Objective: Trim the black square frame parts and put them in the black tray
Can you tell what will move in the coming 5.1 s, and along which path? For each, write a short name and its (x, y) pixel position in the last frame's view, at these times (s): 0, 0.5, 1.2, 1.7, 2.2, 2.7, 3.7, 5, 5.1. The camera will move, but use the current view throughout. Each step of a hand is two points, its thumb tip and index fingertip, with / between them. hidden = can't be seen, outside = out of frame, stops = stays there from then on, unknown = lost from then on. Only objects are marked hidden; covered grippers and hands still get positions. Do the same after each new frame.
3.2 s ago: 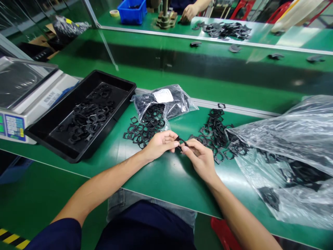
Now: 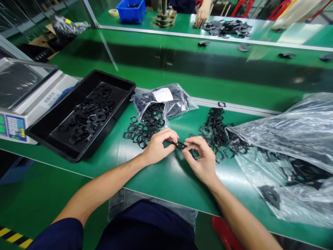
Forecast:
black square frame part: hidden hidden hidden (182, 139) (176, 143) (179, 142) (178, 142) (181, 142) (182, 143)
left hand: (173, 143)/(175, 143) (178, 141)/(179, 140) (129, 116)/(130, 109) (125, 133)/(128, 131) (147, 132)/(151, 131) (176, 137)/(178, 138) (175, 138)/(177, 139) (178, 143)/(177, 143) (177, 142)/(177, 141)
right hand: (183, 147)/(182, 140) (187, 142)/(186, 141) (203, 129)/(200, 126) (183, 139)/(182, 135) (179, 143)/(178, 137) (181, 145)/(180, 136) (180, 146)/(180, 137) (183, 144)/(185, 143) (183, 144)/(185, 143)

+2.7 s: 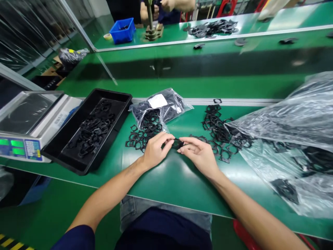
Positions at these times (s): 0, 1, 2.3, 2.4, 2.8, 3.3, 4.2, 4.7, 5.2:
left hand: (173, 139)/(175, 140) (172, 140)/(174, 141) (175, 145)/(175, 145) (175, 144)/(174, 144) (176, 144)/(175, 145) (174, 145)/(177, 144) (177, 147)/(176, 148) (177, 142)/(174, 142) (178, 144)/(177, 144)
right hand: (179, 147)/(178, 138) (177, 148)/(177, 139) (179, 146)/(183, 144) (179, 146)/(183, 144) (179, 146)/(184, 148) (183, 142)/(185, 141) (179, 146)/(181, 147) (178, 147)/(181, 145) (180, 145)/(183, 143)

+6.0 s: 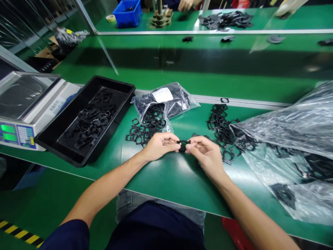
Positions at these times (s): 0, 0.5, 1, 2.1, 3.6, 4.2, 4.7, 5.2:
right hand: (185, 143)/(189, 143) (184, 143)/(188, 143) (185, 144)/(187, 143) (184, 146)/(183, 147) (185, 144)/(182, 148) (184, 144)/(182, 145) (185, 143)/(182, 146) (184, 146)/(181, 149)

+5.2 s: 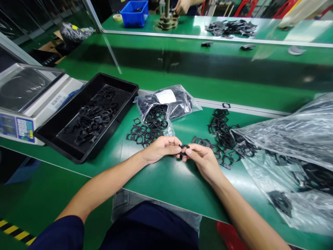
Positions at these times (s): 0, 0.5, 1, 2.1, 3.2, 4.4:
black square frame part: hidden hidden hidden hidden (203, 147) (176, 143)
left hand: (182, 149)/(181, 150) (183, 144)/(180, 143) (184, 146)/(179, 144) (180, 146)/(179, 145) (145, 143)/(149, 141) (177, 139)/(174, 138)
right hand: (185, 149)/(182, 151) (185, 149)/(184, 145) (187, 145)/(189, 145) (186, 148)/(188, 147) (203, 150)/(202, 154) (178, 145)/(181, 142)

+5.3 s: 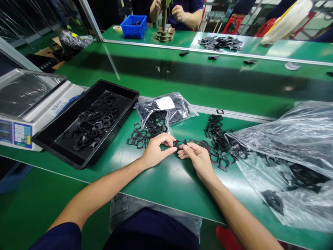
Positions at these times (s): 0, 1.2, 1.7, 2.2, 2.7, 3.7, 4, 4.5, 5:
left hand: (177, 147)/(171, 147) (179, 150)/(180, 144) (178, 150)/(180, 143) (178, 151)/(180, 143) (178, 150)/(179, 143) (175, 147)/(179, 144) (177, 150)/(179, 148) (177, 147)/(175, 147) (178, 148)/(175, 148)
right hand: (182, 144)/(179, 149) (180, 146)/(180, 149) (181, 147)/(180, 150) (181, 148)/(180, 150) (179, 149)/(179, 151) (184, 143)/(187, 152) (185, 142)/(184, 152) stops

